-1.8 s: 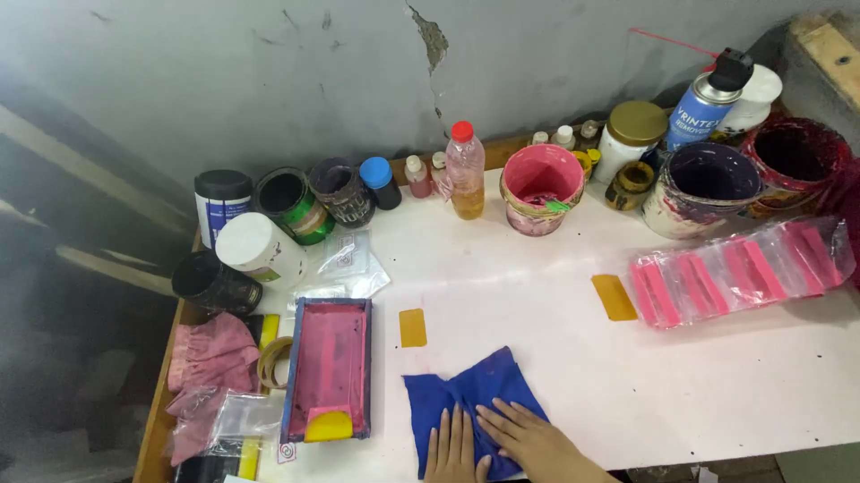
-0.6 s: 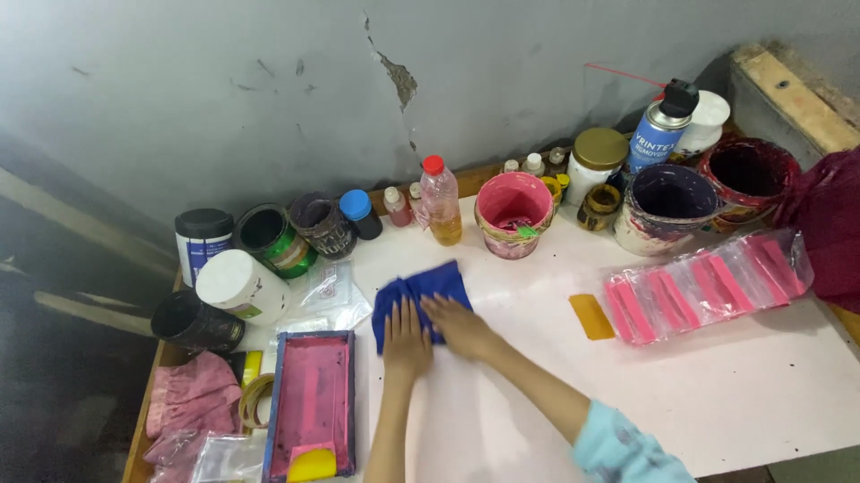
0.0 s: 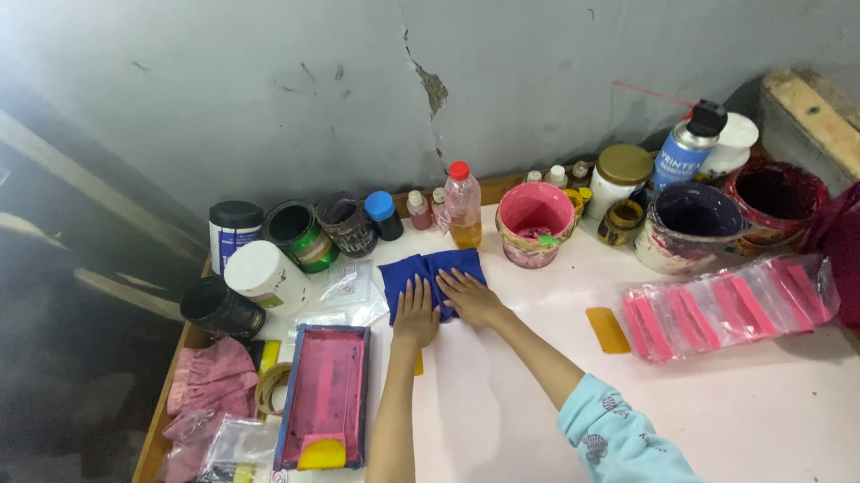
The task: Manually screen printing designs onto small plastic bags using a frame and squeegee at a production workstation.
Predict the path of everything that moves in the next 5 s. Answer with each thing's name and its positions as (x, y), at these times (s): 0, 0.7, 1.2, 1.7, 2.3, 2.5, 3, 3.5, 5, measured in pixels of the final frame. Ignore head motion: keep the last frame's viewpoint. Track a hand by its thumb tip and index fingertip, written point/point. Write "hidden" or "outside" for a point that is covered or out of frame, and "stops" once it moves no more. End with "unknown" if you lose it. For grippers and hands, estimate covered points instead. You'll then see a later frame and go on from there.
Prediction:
blue cloth: (433, 282) (521, 290) (552, 272) (556, 284) (611, 416) (596, 398) (489, 277) (443, 299) (451, 282)
left hand: (438, 306)/(427, 283) (525, 314)/(514, 287) (552, 296)/(545, 271) (550, 315)/(549, 287) (617, 473)/(605, 417) (604, 451)/(589, 400) (491, 303)/(486, 275) (461, 325)/(442, 301) (458, 305)/(444, 280)
right hand: (445, 302)/(436, 280) (535, 317)/(527, 291) (560, 290)/(559, 266) (560, 310)/(562, 285) (625, 465)/(620, 418) (612, 442)/(604, 399) (497, 295)/(498, 270) (465, 320)/(443, 293) (460, 297)/(456, 274)

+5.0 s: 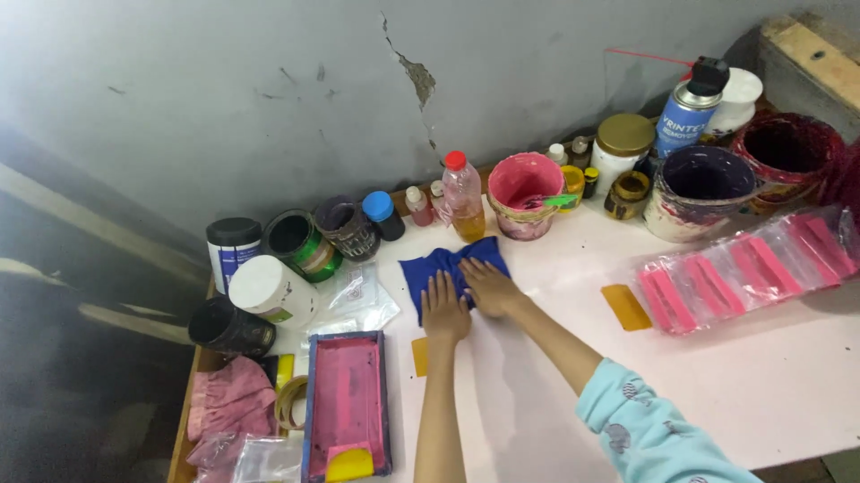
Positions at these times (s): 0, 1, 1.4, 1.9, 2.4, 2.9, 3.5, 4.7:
blue cloth: (454, 276) (566, 324) (562, 310) (586, 406) (548, 282) (555, 291) (418, 337) (581, 301)
left hand: (464, 299)/(447, 275) (567, 360)/(553, 327) (559, 352)/(548, 316) (605, 471)/(580, 414) (544, 313)/(536, 283) (550, 322)/(544, 291) (427, 366)/(410, 339) (575, 330)/(569, 297)
right hand: (465, 290)/(458, 267) (568, 351)/(558, 319) (563, 340)/(556, 313) (598, 453)/(585, 408) (550, 306)/(547, 275) (558, 312)/(562, 282) (431, 356)/(422, 326) (584, 322)/(583, 290)

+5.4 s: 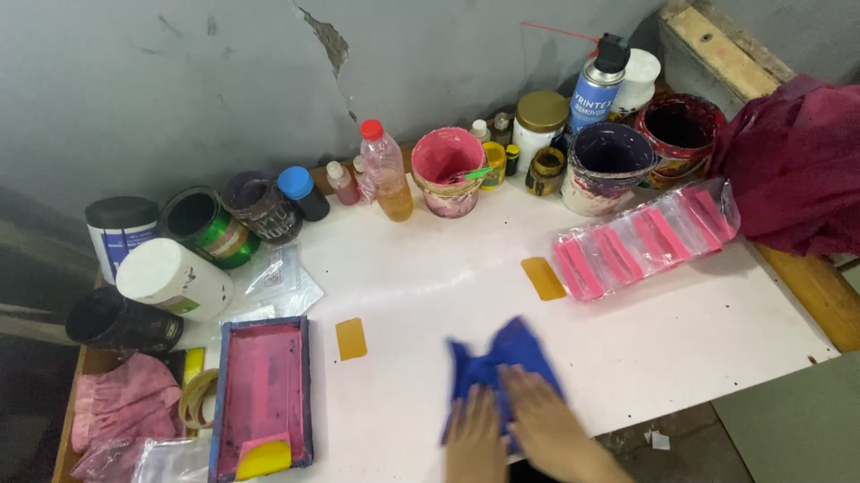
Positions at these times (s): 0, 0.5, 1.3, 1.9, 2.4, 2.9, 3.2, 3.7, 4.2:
blue cloth: (503, 380) (385, 399) (376, 422) (384, 410) (372, 421) (377, 479) stops
strip of clear plastic bags: hidden hidden (277, 280) (394, 272) (503, 327) (481, 341) (473, 346) (467, 347) (467, 315)
left hand: (508, 442)/(494, 394) (399, 433)/(382, 389) (434, 403)/(409, 376) (421, 406)/(396, 374) (435, 376)/(411, 360) (467, 335)/(469, 331) (448, 343)/(424, 322) (397, 366)/(369, 346) (389, 330)/(359, 314)
right hand: (513, 428)/(502, 378) (402, 442)/(392, 406) (296, 290)/(282, 285) (436, 267)/(432, 270) (532, 309)/(534, 311) (541, 329)/(516, 312) (505, 336)/(509, 314) (539, 316)/(542, 312) (549, 286)/(552, 284)

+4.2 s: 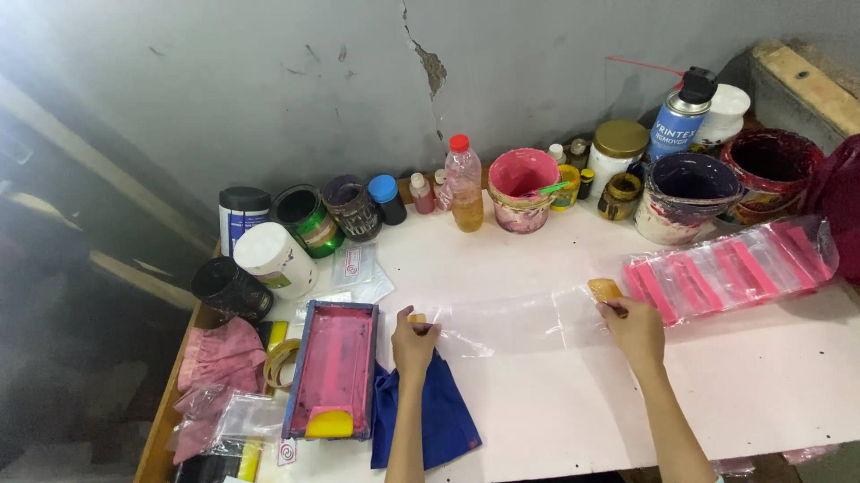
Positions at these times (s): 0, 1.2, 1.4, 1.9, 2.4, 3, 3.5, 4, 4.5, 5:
strip of clear plastic bags: (513, 323) (512, 319) (511, 309) (511, 319) (511, 317) (511, 319) (509, 306) (513, 322) stops
left hand: (436, 327)/(411, 309) (431, 339)/(431, 340) (419, 335)/(418, 336) (437, 340)/(426, 343) (427, 341)/(426, 344) (434, 343)/(425, 349) (419, 332)/(418, 336) (433, 347)/(414, 337) (467, 342)/(447, 310) (458, 346)/(436, 317)
right hand: (600, 306)/(603, 305) (596, 292)/(593, 289) (592, 284)/(591, 288) (594, 301)/(595, 302) (592, 297)/(594, 298) (594, 301)/(591, 302) (595, 281)/(592, 281) (595, 299)/(594, 294) (593, 299)/(592, 295) (589, 302)/(590, 286)

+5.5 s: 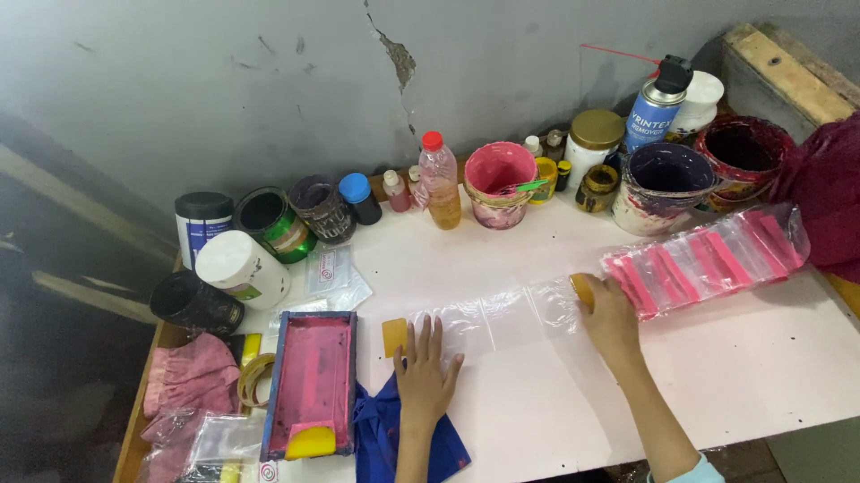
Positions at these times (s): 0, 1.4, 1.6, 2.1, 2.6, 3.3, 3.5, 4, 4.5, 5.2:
blue cloth: (408, 435) (407, 423) (408, 429) (409, 429) (406, 439) (386, 434) (381, 439) (370, 462) outside outside
pink screen printing frame with yellow squeegee: (312, 384) (312, 384) (312, 384) (312, 384) (312, 384) (316, 384) (318, 383) (307, 371) (363, 341) (427, 346)
left hand: (459, 355)/(437, 319) (434, 387)/(423, 368) (433, 386)/(434, 370) (453, 372)/(445, 356) (439, 378)/(439, 360) (287, 420)/(272, 417) (272, 425)/(262, 415) (265, 426)/(257, 417) (319, 391)/(317, 384) (392, 387)/(391, 385)
right hand: (580, 300)/(582, 275) (494, 373)/(492, 329) (489, 379)/(485, 342) (491, 387)/(477, 345) (474, 393)/(477, 383) (414, 454)/(407, 436) (404, 482)/(392, 432) outside/(375, 452) (416, 433)/(403, 427) (475, 381)/(465, 360)

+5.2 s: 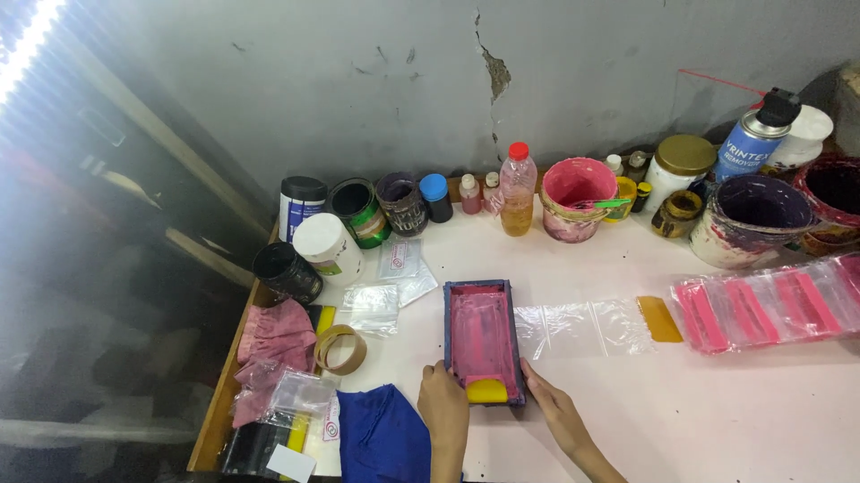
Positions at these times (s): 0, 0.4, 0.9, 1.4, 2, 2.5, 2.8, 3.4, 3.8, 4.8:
left hand: (448, 374)/(446, 372) (448, 372)/(447, 369) (449, 370)/(449, 369) (411, 354)/(410, 363) (391, 384)/(384, 386) (391, 382)/(388, 385) (396, 379)/(394, 384) (429, 365)/(423, 338) (442, 419)/(434, 330) (438, 399)/(451, 318)
right hand: (532, 380)/(522, 360) (527, 377)/(522, 356) (523, 376)/(521, 354) (525, 379)/(524, 354) (522, 379)/(520, 357) (522, 377)/(521, 357) (522, 378)/(521, 357) (517, 389)/(517, 359) stops

